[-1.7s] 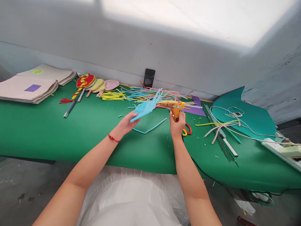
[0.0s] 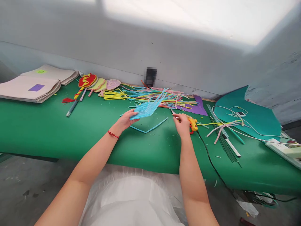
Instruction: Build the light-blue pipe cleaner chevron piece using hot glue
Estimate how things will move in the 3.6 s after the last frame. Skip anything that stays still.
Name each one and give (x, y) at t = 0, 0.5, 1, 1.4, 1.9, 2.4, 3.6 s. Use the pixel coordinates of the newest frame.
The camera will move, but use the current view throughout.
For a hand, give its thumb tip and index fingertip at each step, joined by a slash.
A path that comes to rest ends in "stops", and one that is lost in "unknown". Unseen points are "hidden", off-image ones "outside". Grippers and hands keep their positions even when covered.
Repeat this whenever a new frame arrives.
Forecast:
light-blue pipe cleaner chevron piece: (148, 109) (146, 113) (147, 122) (147, 123) (149, 123) stops
bent light-blue pipe cleaner: (147, 132) (148, 140) (153, 140) (149, 134) (148, 133) stops
left hand: (138, 113)/(139, 111) (137, 114)/(136, 113) (140, 122)/(140, 119) (137, 117)/(137, 116) (145, 126)/(145, 125) (146, 132)/(148, 130) (147, 131)/(147, 131)
right hand: (174, 117)/(172, 115) (156, 132)/(154, 132) (159, 133)/(160, 133) (159, 128)/(159, 130) (158, 127)/(158, 129) (157, 128)/(157, 128) (160, 124)/(158, 123)

